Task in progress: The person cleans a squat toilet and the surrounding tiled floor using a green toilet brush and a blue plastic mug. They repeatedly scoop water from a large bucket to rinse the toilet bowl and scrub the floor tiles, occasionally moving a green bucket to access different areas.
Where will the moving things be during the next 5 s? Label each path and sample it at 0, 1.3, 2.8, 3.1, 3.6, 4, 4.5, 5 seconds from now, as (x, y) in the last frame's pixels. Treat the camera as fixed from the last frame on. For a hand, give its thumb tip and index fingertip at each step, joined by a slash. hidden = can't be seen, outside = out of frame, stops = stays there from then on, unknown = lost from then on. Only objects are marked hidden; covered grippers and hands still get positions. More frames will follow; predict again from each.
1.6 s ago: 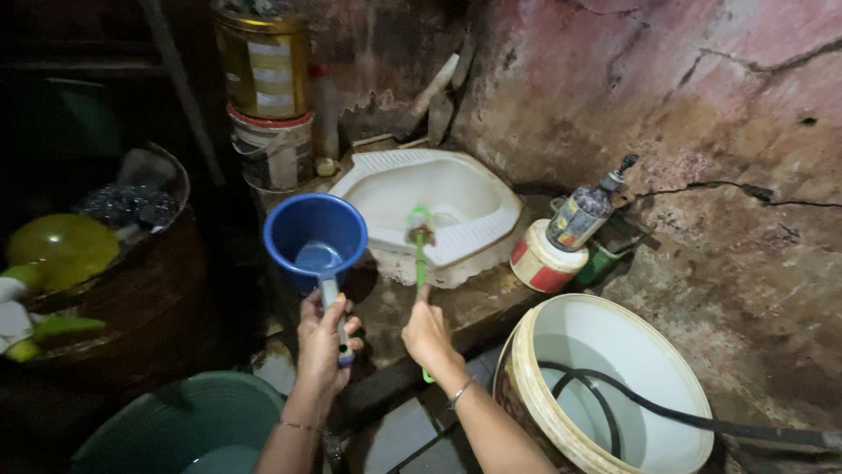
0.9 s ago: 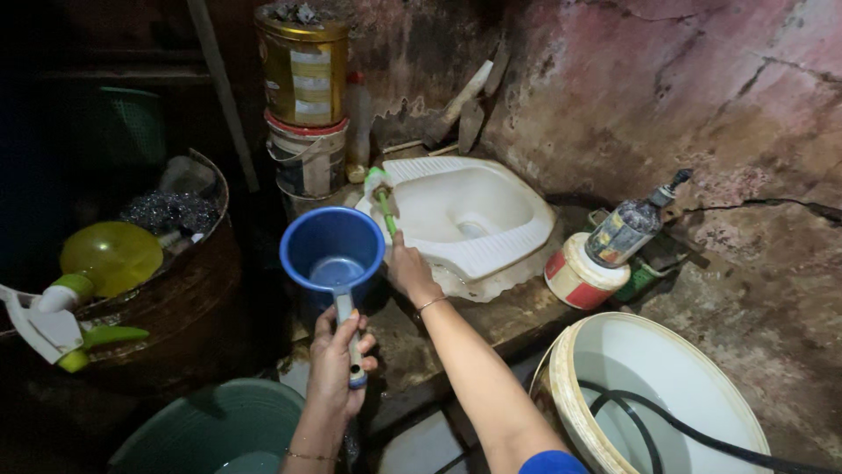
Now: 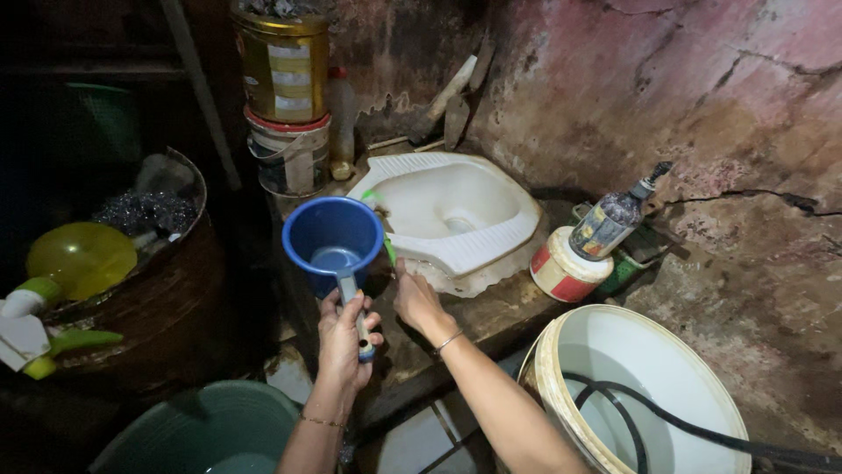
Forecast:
blue plastic mug: (334, 244) (331, 245) (337, 242) (334, 248) (330, 252) (333, 251) (329, 257) (301, 241)
green toilet brush: (389, 248) (424, 236) (416, 237) (440, 246) (459, 265) (472, 278) (439, 314) (377, 321)
left hand: (360, 295)/(349, 287) (356, 300)/(346, 289) (361, 298)/(353, 287) (360, 301)/(352, 291) (355, 302)/(346, 294) (357, 301)/(346, 293) (351, 307)/(341, 295) (324, 299)/(320, 286)
right hand: (406, 296)/(405, 258) (433, 242)/(433, 240) (428, 248)/(428, 247) (446, 260)/(446, 256) (467, 296)/(474, 276) (462, 329)/(481, 294) (445, 378)/(459, 329) (415, 389)/(405, 334)

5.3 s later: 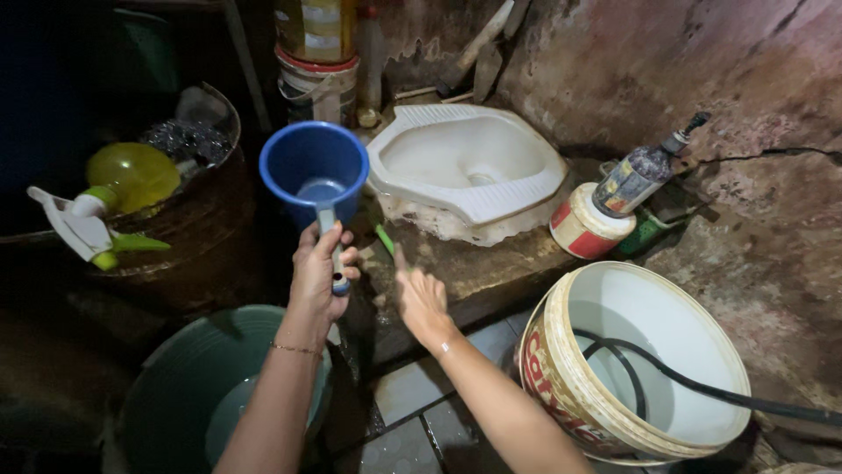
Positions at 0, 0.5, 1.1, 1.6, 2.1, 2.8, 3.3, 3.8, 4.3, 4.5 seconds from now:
blue plastic mug: (316, 172) (276, 215) (273, 267) (269, 263) (288, 265) (295, 266) (303, 254) (380, 209) (644, 264) (652, 324)
green toilet brush: (387, 242) (372, 240) (366, 239) (341, 182) (354, 201) (393, 242) (409, 253) (433, 257) (398, 244) (398, 244)
left hand: (337, 226)/(332, 218) (300, 264)/(294, 262) (291, 310)/(295, 307) (298, 311)/(294, 309) (312, 315)/(307, 310) (315, 317)/(310, 312) (326, 311)/(319, 301) (393, 280)/(393, 268) (592, 350)/(581, 325) (544, 328)/(545, 301)
right hand: (411, 288)/(404, 242) (385, 297)/(391, 247) (393, 296)/(386, 251) (351, 209)/(345, 185) (366, 244)/(366, 212) (417, 293)/(408, 245) (452, 298)/(434, 255) (458, 276)/(463, 253) (626, 309)/(613, 323) (641, 361)/(662, 368)

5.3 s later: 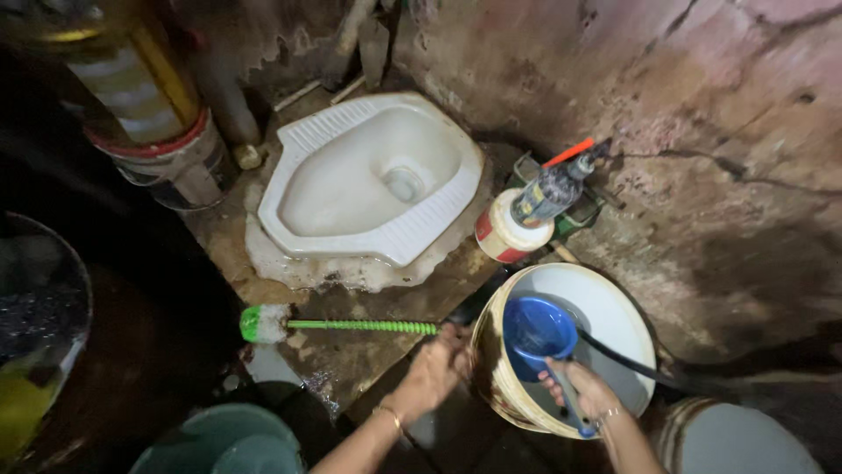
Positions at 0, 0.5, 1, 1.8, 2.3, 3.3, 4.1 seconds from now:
blue plastic mug: (541, 333) (513, 298) (419, 244) (332, 201) (356, 297) (321, 193) (403, 249)
left hand: (459, 352)/(461, 343) (404, 264)/(411, 282) (349, 257)/(363, 266) (275, 230)/(308, 247) (369, 331)/(386, 355) (345, 248)/(308, 246) (395, 319)/(356, 332)
right hand: (548, 359)/(545, 377) (545, 365)/(536, 358) (440, 304)/(446, 317) (352, 262)/(354, 279) (387, 358)/(374, 378) (377, 223)/(365, 220) (440, 317)/(435, 277)

